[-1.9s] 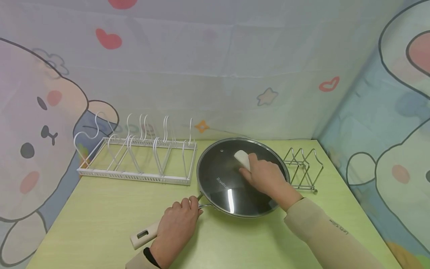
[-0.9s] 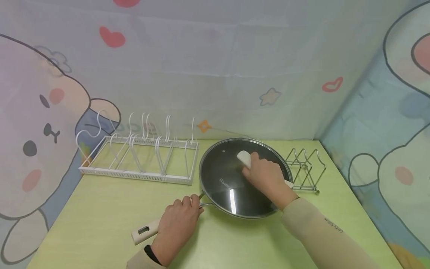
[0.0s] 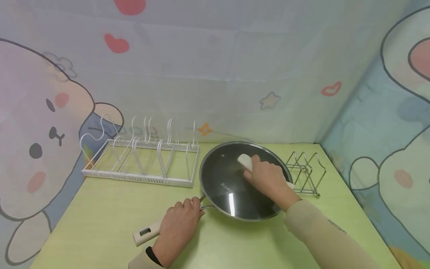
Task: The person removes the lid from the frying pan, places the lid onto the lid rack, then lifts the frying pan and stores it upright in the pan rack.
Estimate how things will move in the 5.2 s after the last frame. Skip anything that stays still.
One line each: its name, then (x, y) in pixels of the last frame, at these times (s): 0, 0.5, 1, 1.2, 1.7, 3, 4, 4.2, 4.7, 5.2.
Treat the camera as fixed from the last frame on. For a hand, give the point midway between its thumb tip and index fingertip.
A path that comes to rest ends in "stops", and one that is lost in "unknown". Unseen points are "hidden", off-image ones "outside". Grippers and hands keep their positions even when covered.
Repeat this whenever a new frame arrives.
glass lid with cream handle: (245, 181) (241, 181) (240, 179) (241, 178) (241, 177) (242, 170) (249, 163) (250, 163) (256, 160) (256, 161)
right hand: (249, 167) (247, 167) (248, 165) (248, 165) (247, 163) (246, 163) (252, 159) (249, 159) (252, 157) (251, 163)

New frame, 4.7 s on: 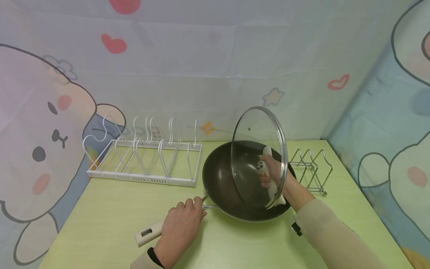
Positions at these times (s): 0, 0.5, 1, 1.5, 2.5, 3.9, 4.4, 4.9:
glass lid with cream handle: (259, 158) (260, 160) (260, 161) (262, 163) (274, 155) (347, 142) (366, 143) (373, 141)
left hand: (200, 204) (200, 203) (200, 205) (200, 202) (200, 203) (200, 206) (218, 203) (265, 193)
right hand: (255, 156) (255, 162) (256, 163) (257, 165) (263, 154) (320, 141) (337, 141) (350, 142)

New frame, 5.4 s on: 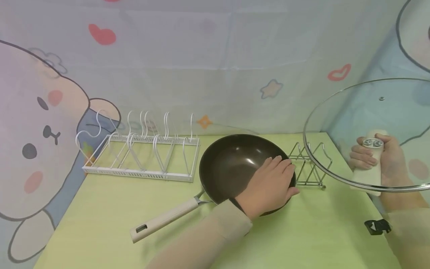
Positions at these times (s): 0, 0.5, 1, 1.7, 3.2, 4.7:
glass lid with cream handle: (378, 135) (377, 136) (374, 134) (366, 131) (347, 130) (322, 141)
left hand: (289, 175) (299, 172) (297, 167) stops
right hand: (355, 136) (355, 140) (354, 138) (345, 138) (331, 138) (313, 143)

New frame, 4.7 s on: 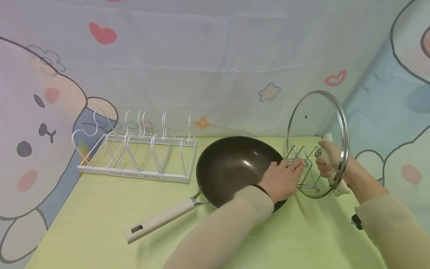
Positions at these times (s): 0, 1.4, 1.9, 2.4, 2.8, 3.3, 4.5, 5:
left hand: (294, 169) (289, 170) (280, 169) (281, 170) (278, 171) (268, 168) (243, 170) (225, 176)

